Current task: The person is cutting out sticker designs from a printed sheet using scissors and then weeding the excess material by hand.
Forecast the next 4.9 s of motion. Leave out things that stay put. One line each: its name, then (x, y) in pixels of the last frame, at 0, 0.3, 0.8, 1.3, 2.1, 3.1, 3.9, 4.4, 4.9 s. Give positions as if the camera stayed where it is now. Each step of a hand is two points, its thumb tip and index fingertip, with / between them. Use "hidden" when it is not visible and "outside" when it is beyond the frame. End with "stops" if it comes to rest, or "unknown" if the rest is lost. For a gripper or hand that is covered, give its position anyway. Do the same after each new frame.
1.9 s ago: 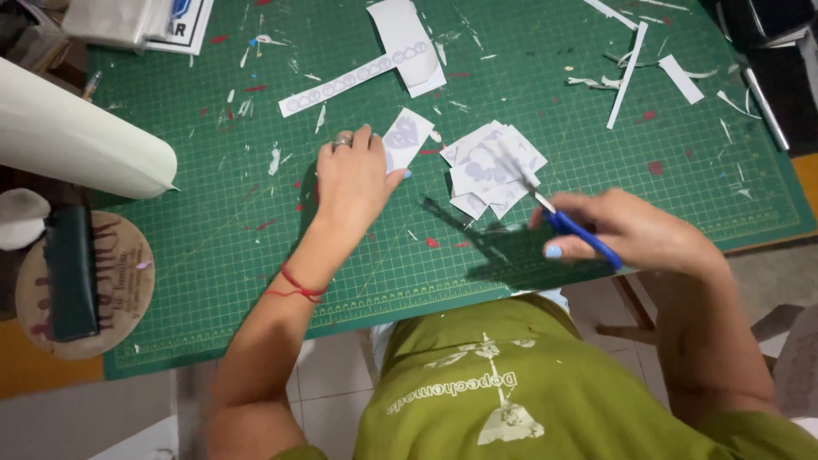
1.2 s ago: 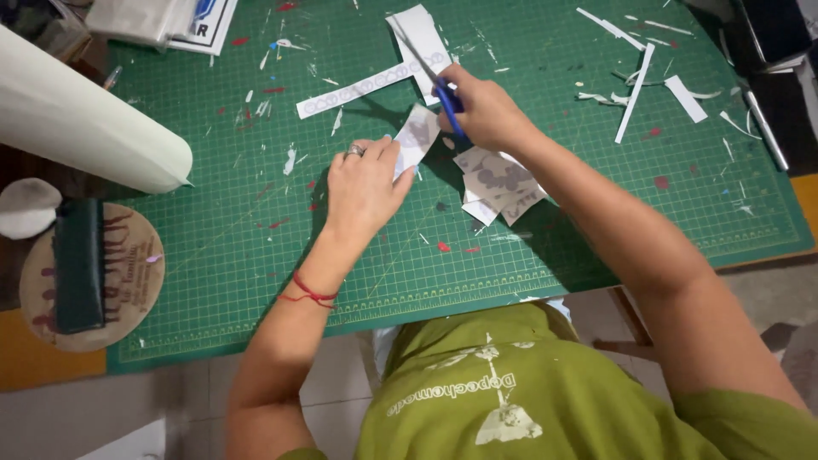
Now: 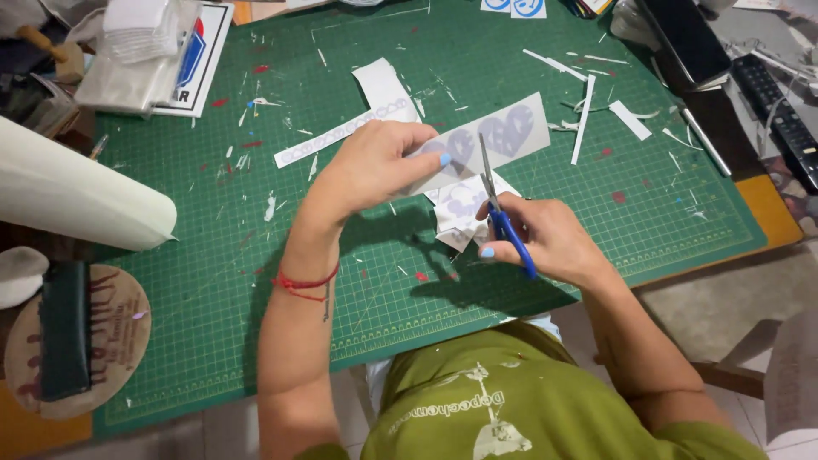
blue-handled scissors: (496, 210) (495, 208) (497, 209) (497, 231) (494, 265) (497, 223) (497, 227) (498, 226) (504, 237)
paper strip with heart stickers: (476, 144) (480, 148) (476, 148) (440, 188) (447, 201) (460, 165) (468, 169) (462, 173) (458, 214)
left hand: (439, 162)/(438, 166) (444, 164)/(437, 171) (446, 166)/(429, 176) (439, 188)/(424, 195) (454, 198)/(457, 199) (456, 147)/(469, 140) (456, 172)/(447, 184) (450, 173)/(448, 182) (455, 200)/(444, 207)
right hand: (473, 251)/(487, 226) (473, 251)/(481, 222) (477, 247)/(487, 234) (482, 258)/(498, 260) (487, 295)/(498, 293) (485, 264)/(489, 248) (485, 268)/(494, 250) (484, 265)/(495, 255) (493, 271)/(503, 268)

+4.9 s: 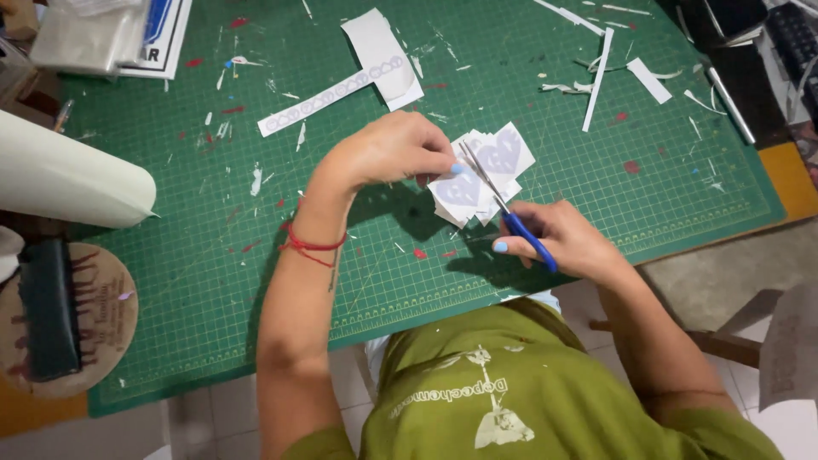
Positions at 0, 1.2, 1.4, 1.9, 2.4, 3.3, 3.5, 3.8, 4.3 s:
blue-handled scissors: (506, 212) (498, 246) (516, 262) (519, 169) (505, 173) (482, 148) (471, 156) (474, 169) (557, 4)
paper strip with heart stickers: (458, 190) (474, 179) stops
long narrow strip of symbol stickers: (336, 92) (336, 92) (336, 92) (341, 87) (347, 90) (422, 61) (404, 58) (396, 64) (436, 48)
left hand: (454, 173)/(442, 180) (467, 167)/(459, 171) (464, 171)/(460, 163) (334, 88)/(327, 73) (345, 100)/(348, 87) (429, 42)/(438, 8) (403, 24)/(418, 3) (398, 22)/(420, 19) (432, 63)/(440, 83)
right hand: (494, 248)/(504, 244) (490, 273)/(506, 271) (511, 294)/(528, 285) (508, 214)/(506, 200) (494, 213)/(491, 200) (460, 158)/(468, 135) (451, 172)/(455, 150) (453, 173)/(458, 149) (506, 34)/outside

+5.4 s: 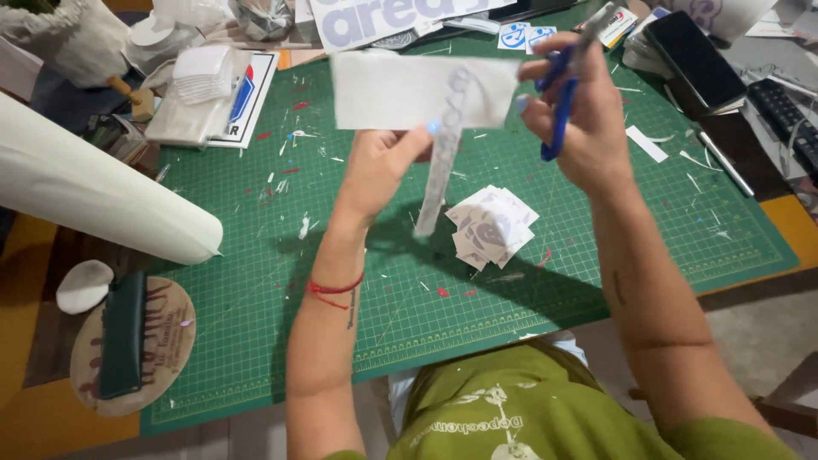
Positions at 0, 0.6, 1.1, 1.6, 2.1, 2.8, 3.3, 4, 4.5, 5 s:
blue-handled scissors: (570, 74) (489, 182) (498, 164) (508, 167) (513, 166) (516, 145) (580, 136) (667, 145) (684, 162) (781, 169)
long narrow strip of symbol stickers: (445, 143) (447, 162) (481, 171) (495, 177) (502, 183) (499, 181) (553, 178) (553, 133) (641, 132) (595, 124)
small white paper offcut: hidden hidden hidden hidden hidden hidden (614, 90) (647, 106) (666, 117) (629, 113)
left hand: (433, 132)/(449, 141) (437, 106)/(435, 131) (466, 118)/(468, 146) (478, 124)/(485, 156) (484, 128)/(490, 163) (488, 133)/(487, 167) (548, 131)/(541, 154) (559, 98)/(563, 101) (656, 108)/(644, 125) (591, 102)/(589, 115)
right hand: (524, 110)/(531, 64) (468, 220)/(468, 190) (462, 194)/(474, 178) (467, 190)/(490, 189) (470, 189)/(491, 191) (488, 174)/(501, 175) (552, 157)/(561, 166) (700, 136)/(619, 124) (766, 172)/(629, 148) (774, 161)/(746, 155)

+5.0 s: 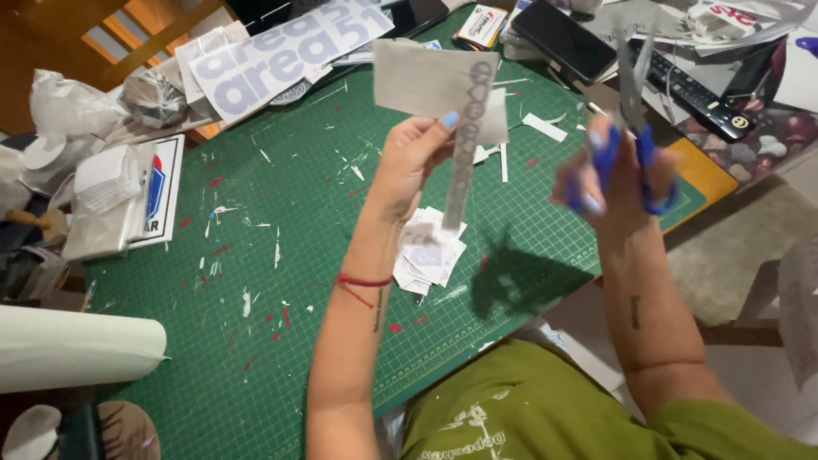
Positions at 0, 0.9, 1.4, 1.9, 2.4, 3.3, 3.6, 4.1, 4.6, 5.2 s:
blue-handled scissors: (629, 141) (502, 145) (501, 99) (507, 81) (464, 169) (427, 220) (429, 219) (436, 214) (466, 194) (528, 142)
long narrow strip of symbol stickers: (467, 138) (405, 174) (390, 188) (347, 103) (281, 120) (314, 128) (315, 128) (323, 125) (392, 112) (443, 94)
small white paper offcut: (493, 120) (475, 156) (487, 153) (500, 150) (515, 146) stops
large white paper offcut: hidden hidden hidden hidden hidden hidden hidden (413, 132) (479, 131) (511, 104)
left hand: (459, 117)/(464, 128) (404, 142)/(408, 156) (398, 179)/(395, 196) (334, 137)/(318, 148) (335, 130)/(342, 141) (340, 145)/(347, 150) (341, 145)/(347, 150) (342, 144)/(343, 157) (413, 139)/(406, 162) (461, 119)/(459, 130)
right hand: (622, 134)/(597, 136) (516, 145)/(498, 126) (474, 134)/(468, 115) (458, 113)/(461, 86) (442, 209)/(441, 179) (420, 261)/(422, 238) (424, 260)/(433, 243) (429, 256)/(438, 242) (453, 233)/(458, 215) (514, 155)/(509, 158)

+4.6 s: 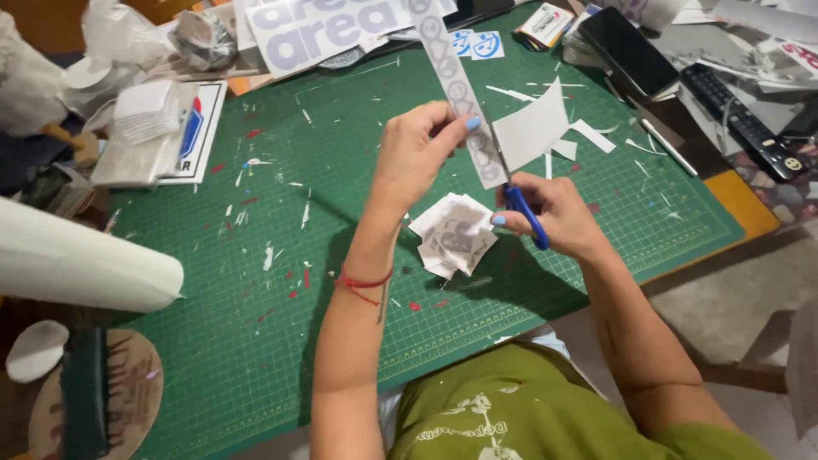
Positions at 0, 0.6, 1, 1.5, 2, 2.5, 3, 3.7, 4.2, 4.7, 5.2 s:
blue-handled scissors: (510, 187) (577, 147) (568, 157) (525, 195) (480, 227) (477, 241) (479, 244) (474, 278) (480, 300) (490, 267) (481, 248)
long narrow strip of symbol stickers: (458, 89) (502, 84) (463, 98) (455, 123) (435, 207) (427, 223) (428, 224) (395, 257) (462, 234) (433, 200) (441, 217)
large white paper offcut: (530, 128) (562, 107) (616, 104) (611, 117) stops
left hand: (473, 121)/(460, 143) (514, 112)/(510, 123) (475, 123)/(476, 135) (436, 172)/(445, 169) (400, 232)/(399, 247) (393, 251)/(385, 269) (393, 253)/(385, 271) (376, 279)/(378, 289) (447, 244)/(449, 240) (416, 217)/(424, 223) (421, 228)/(436, 232)
right hand: (490, 223)/(497, 207) (562, 157)/(554, 159) (568, 143)/(542, 134) (512, 224)/(502, 212) (470, 263)/(468, 245) (467, 278)/(463, 255) (468, 281)/(472, 269) (466, 308)/(487, 309) (469, 322)/(489, 318) (484, 308)/(495, 297) (470, 289)/(477, 269)

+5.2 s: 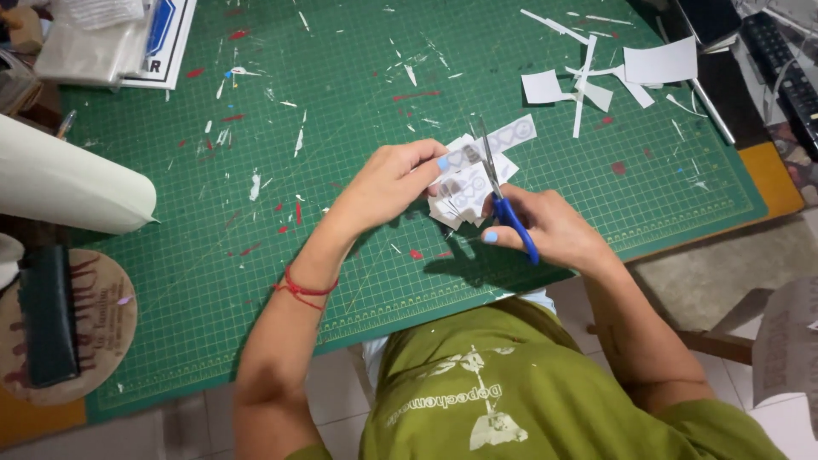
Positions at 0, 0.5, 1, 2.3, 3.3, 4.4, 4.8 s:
blue-handled scissors: (498, 197) (500, 198) (502, 201) (499, 235) (505, 209) (505, 212) (497, 229)
long narrow strip of symbol stickers: (463, 156) (466, 160) (460, 166) (441, 162) (469, 149) (460, 172) (449, 168)
left hand: (439, 167)/(454, 173) (443, 172)/(458, 179) (443, 174)/(455, 183) (444, 157)/(450, 162) (450, 172)/(455, 172) (454, 185)/(455, 189) (445, 180)/(446, 183)
right hand: (481, 239)/(489, 219) (485, 238)/(492, 221) (481, 239)/(494, 233) (490, 274)/(507, 264) (490, 251)/(500, 236) (491, 250)/(507, 243) (491, 255)/(512, 254)

